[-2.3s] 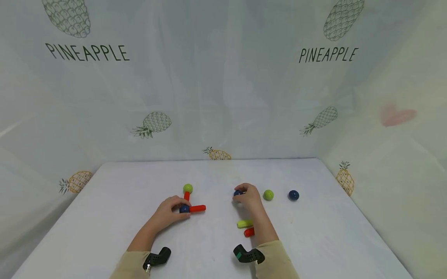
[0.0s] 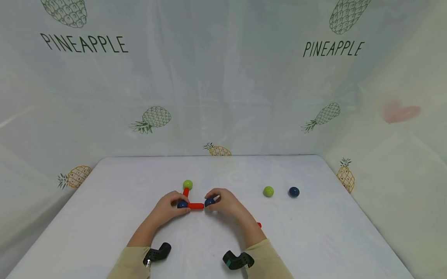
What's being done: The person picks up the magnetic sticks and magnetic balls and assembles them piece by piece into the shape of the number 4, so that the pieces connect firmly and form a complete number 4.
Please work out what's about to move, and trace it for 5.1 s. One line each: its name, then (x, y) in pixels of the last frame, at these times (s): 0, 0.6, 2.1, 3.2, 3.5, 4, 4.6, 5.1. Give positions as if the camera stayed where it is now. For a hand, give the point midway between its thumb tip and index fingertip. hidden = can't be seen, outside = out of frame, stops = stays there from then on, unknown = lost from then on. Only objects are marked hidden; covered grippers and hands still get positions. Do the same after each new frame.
right hand: (206, 207) (204, 208) (219, 194) (242, 197) (242, 208) (241, 218) (244, 221) (244, 222)

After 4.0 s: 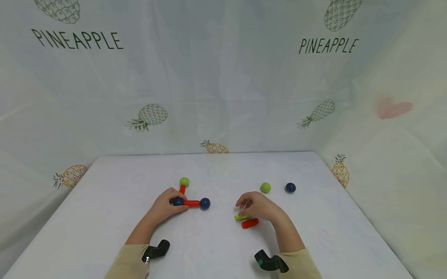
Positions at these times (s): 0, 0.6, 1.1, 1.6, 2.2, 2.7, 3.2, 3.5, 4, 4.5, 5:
yellow-green magnetic stick: (242, 216) (241, 215) (241, 215) (241, 214) (240, 211) (239, 209) (236, 205) (229, 201) (221, 194) (213, 192) (207, 188)
right hand: (239, 214) (241, 217) (241, 218) (240, 219) (239, 214) (236, 209) (233, 203) (227, 199) (219, 193) (211, 190) (205, 187)

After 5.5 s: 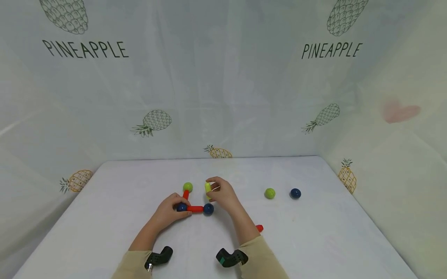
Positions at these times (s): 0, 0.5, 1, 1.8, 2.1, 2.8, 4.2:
right hand: (206, 189) (208, 189) (208, 191) (208, 195) (208, 195) (214, 185) (246, 177)

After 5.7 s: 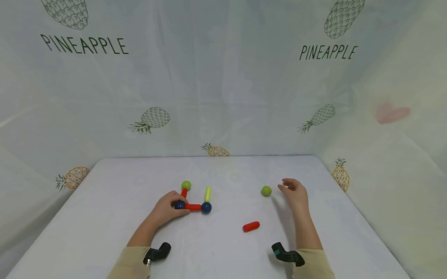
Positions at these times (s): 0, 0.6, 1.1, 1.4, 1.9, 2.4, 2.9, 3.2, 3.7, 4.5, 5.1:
dark blue magnetic ball: (291, 191) (291, 191) (291, 191) (291, 191) (291, 191) (291, 191) (291, 187) (287, 184) (280, 181) (263, 182) (252, 183)
right hand: (285, 185) (295, 187) (295, 191) (295, 192) (295, 193) (296, 194) (295, 189) (291, 186) (283, 183) (265, 183) (252, 184)

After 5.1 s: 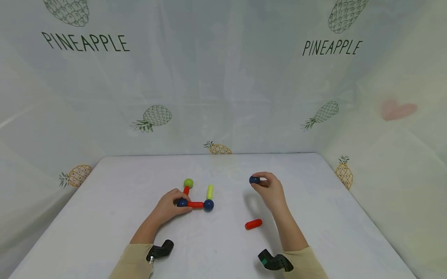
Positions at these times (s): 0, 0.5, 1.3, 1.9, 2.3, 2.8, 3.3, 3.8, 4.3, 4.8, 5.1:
dark blue magnetic ball: (254, 181) (240, 176) (222, 178) (216, 180) (214, 179) stops
right hand: (255, 182) (239, 178) (222, 177) (215, 178) (213, 178) (211, 178) (213, 180) (214, 182) (214, 182) (217, 176) (220, 169)

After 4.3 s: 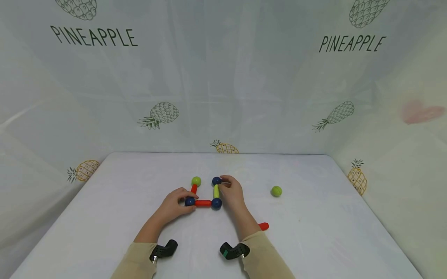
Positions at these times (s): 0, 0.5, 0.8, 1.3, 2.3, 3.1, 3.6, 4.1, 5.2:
red magnetic stick: (263, 226) (263, 226) (263, 226) (263, 226) (263, 226) (263, 226) (263, 226) (257, 232) (251, 223)
right hand: (220, 182) (224, 176) (227, 169) (231, 165) (246, 195) (249, 215) (250, 225) (254, 230) (245, 218)

